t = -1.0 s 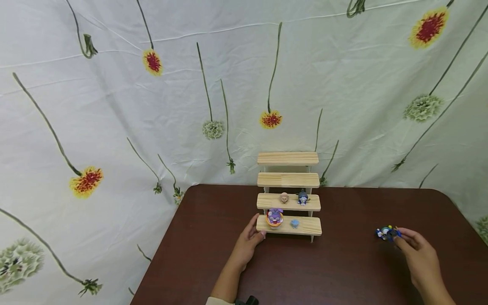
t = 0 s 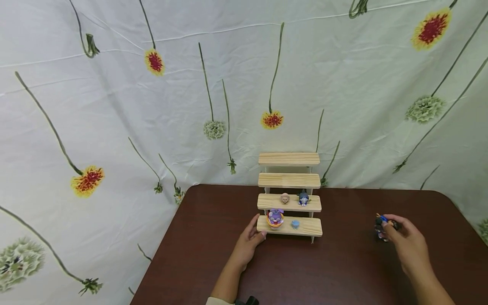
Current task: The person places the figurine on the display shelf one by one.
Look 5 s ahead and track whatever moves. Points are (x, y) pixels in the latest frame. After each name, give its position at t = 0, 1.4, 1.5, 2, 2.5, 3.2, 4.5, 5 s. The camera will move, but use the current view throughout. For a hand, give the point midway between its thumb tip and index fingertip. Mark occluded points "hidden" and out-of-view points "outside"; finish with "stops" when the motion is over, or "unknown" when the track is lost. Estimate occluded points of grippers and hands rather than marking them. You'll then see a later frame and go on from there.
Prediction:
dark-haired toy figure in blue shirt: (385, 223) (367, 203) (365, 201) (358, 194) (347, 191) (335, 184) (309, 177) (305, 176)
right hand: (370, 217) (359, 195) (359, 193) (352, 183) (340, 183) (326, 176) (300, 171) (295, 171)

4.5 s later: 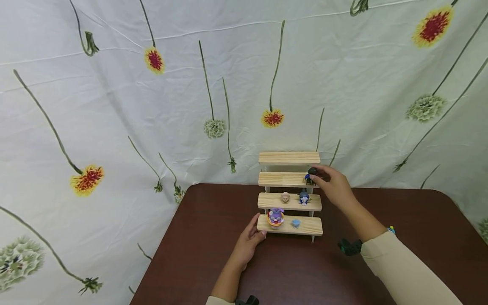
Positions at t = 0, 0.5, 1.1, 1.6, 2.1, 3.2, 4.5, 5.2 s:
right hand: (300, 170) (296, 170) (293, 169) (293, 169) (294, 168) (307, 169) (333, 180) (349, 189)

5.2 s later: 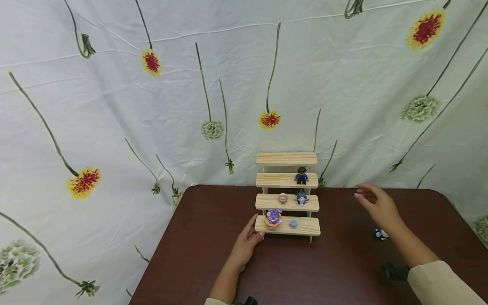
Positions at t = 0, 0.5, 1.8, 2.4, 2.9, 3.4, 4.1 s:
right hand: (346, 189) (355, 198) (373, 220) (373, 225) (374, 225) (373, 225) (371, 221)

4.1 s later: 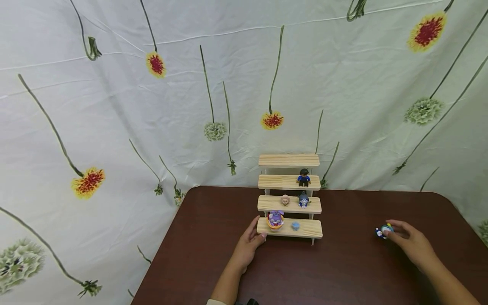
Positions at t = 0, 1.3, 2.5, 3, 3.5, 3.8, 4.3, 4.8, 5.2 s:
white figurine with teal and yellow hat: (384, 231) (380, 212) (368, 198) (362, 192) (356, 186) (351, 180) (343, 173) (333, 165) (324, 161)
right hand: (374, 224) (368, 207) (357, 191) (351, 187) (345, 181) (340, 175) (332, 168) (322, 162) (315, 158)

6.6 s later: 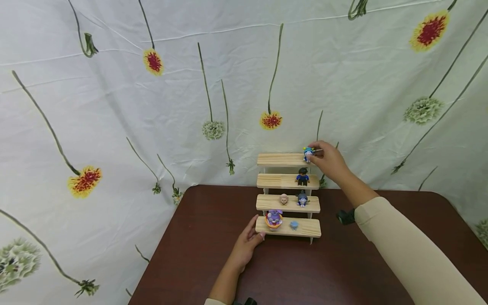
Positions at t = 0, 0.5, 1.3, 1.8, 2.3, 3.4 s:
left hand: (251, 222) (251, 222) (251, 222) (251, 222) (249, 221) (235, 208)
right hand: (298, 151) (298, 152) (297, 152) (298, 152) (305, 153) (320, 167)

